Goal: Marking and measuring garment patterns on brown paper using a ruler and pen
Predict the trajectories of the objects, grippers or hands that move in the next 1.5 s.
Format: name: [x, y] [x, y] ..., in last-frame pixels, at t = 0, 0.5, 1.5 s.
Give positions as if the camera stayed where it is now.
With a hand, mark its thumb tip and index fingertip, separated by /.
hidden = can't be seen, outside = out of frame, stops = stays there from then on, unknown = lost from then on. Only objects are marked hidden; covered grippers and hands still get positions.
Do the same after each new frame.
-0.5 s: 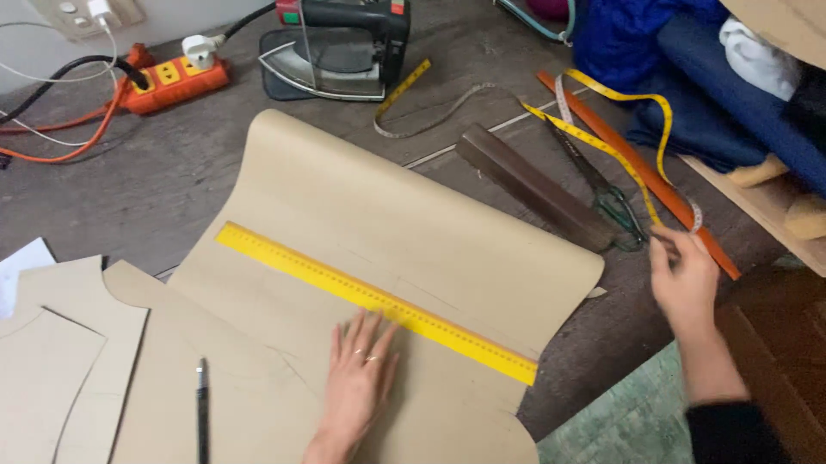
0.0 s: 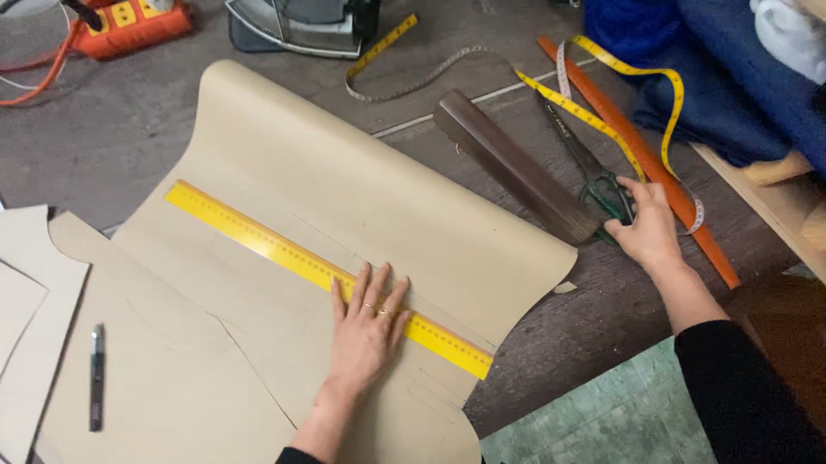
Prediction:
large scissors with dark green handles: [590, 168] [672, 201] [627, 408]
left hand: [409, 311]/[406, 281] [408, 310]/[406, 281] [403, 313]/[386, 331]
right hand: [611, 223]/[619, 180] [675, 273]/[704, 217] [683, 459]/[647, 408]

